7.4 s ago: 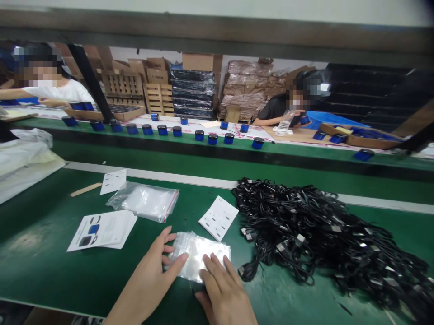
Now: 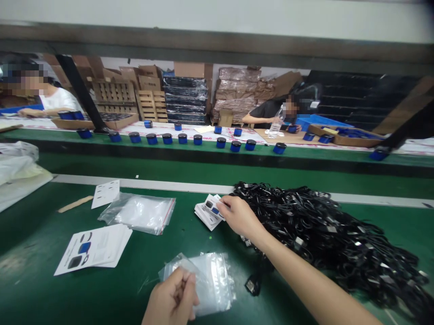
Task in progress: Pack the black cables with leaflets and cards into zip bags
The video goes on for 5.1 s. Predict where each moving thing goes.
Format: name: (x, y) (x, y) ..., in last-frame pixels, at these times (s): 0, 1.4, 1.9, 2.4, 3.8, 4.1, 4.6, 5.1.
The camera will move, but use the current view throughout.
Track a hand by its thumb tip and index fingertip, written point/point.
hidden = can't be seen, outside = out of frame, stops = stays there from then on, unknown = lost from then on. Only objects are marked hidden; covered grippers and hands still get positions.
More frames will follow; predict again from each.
single clear zip bag: (180, 275) (181, 265) (172, 261) (162, 260) (186, 274) (188, 283) (193, 301) (200, 259)
small printed leaflet: (214, 208) (201, 305) (192, 302) (189, 288) (208, 294) (205, 297) (199, 303) (199, 258)
left hand: (194, 272)/(192, 300) (181, 268)/(182, 295) (176, 248)/(174, 266) (163, 249)/(165, 268) (201, 292)/(202, 304) unknown
right hand: (220, 204)/(221, 218) outside outside/(182, 297) (197, 316)/(202, 283) (216, 299)/(206, 299) unknown

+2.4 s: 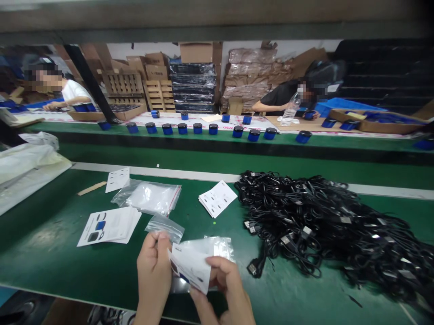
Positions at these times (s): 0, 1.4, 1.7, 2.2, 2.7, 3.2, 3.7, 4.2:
single clear zip bag: (166, 240) (188, 253) (190, 261) (194, 277) (202, 242) (199, 239) (204, 239) (206, 239)
small printed leaflet: (191, 265) (209, 272) (205, 274) (200, 279) (202, 240) (198, 237) (204, 236) (204, 235)
coiled black USB cable: (257, 265) (257, 265) (257, 265) (257, 265) (260, 260) (219, 279) (218, 271) (220, 273)
left hand: (167, 230)/(168, 247) (201, 269)/(202, 280) unknown
right hand: (198, 290)/(202, 262) (215, 276)/(206, 276) unknown

